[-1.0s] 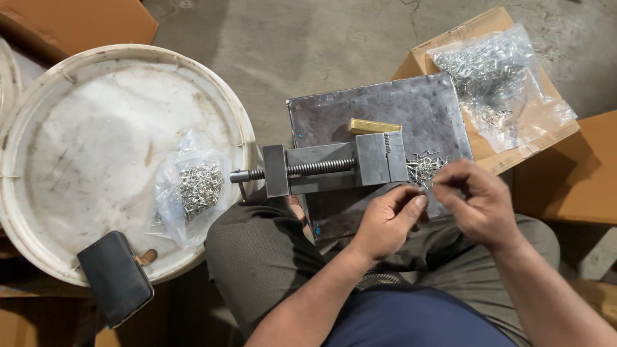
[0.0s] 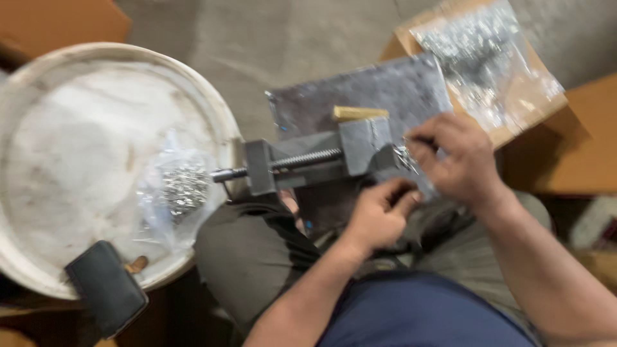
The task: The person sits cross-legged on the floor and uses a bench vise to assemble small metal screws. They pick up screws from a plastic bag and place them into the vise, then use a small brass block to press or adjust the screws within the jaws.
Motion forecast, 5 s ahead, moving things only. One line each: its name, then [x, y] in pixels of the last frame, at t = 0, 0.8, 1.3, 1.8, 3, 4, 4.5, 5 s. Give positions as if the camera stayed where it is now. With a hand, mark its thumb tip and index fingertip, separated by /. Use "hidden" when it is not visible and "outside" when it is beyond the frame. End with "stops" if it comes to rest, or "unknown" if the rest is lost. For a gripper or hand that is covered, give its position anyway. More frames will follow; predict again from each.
small silver screw: hidden hidden hidden [415, 160] [382, 147] [379, 150] [378, 155] [378, 155]
left hand: [420, 194]/[419, 190] [408, 188]/[406, 188] [407, 188]/[403, 191] [409, 190]/[404, 188] [416, 191]/[416, 189] [416, 192]/[412, 193] [407, 193]/[401, 193] [412, 196]/[405, 179]
right hand: [415, 144]/[414, 135] [438, 176]/[437, 165] [409, 168]/[413, 160] [420, 162]/[422, 158] [396, 155]/[397, 148] [393, 155]/[391, 144] [426, 171]/[428, 161] [428, 175]/[430, 168]

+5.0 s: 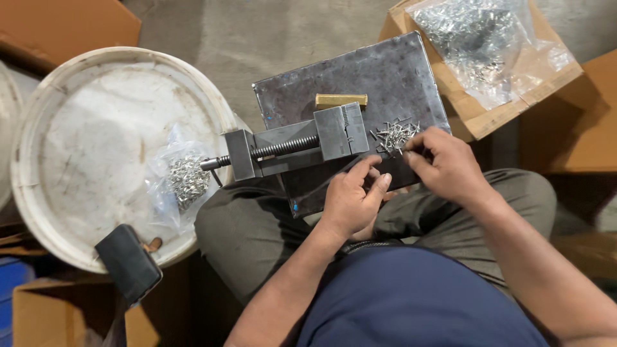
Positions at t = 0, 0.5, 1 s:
small silver screw: [402, 150] [397, 176] [374, 145]
left hand: [387, 177]/[382, 161] [392, 183]/[397, 180] [374, 180]/[381, 177]
right hand: [407, 156]/[410, 149] [407, 171]/[402, 175] [384, 146]/[386, 140]

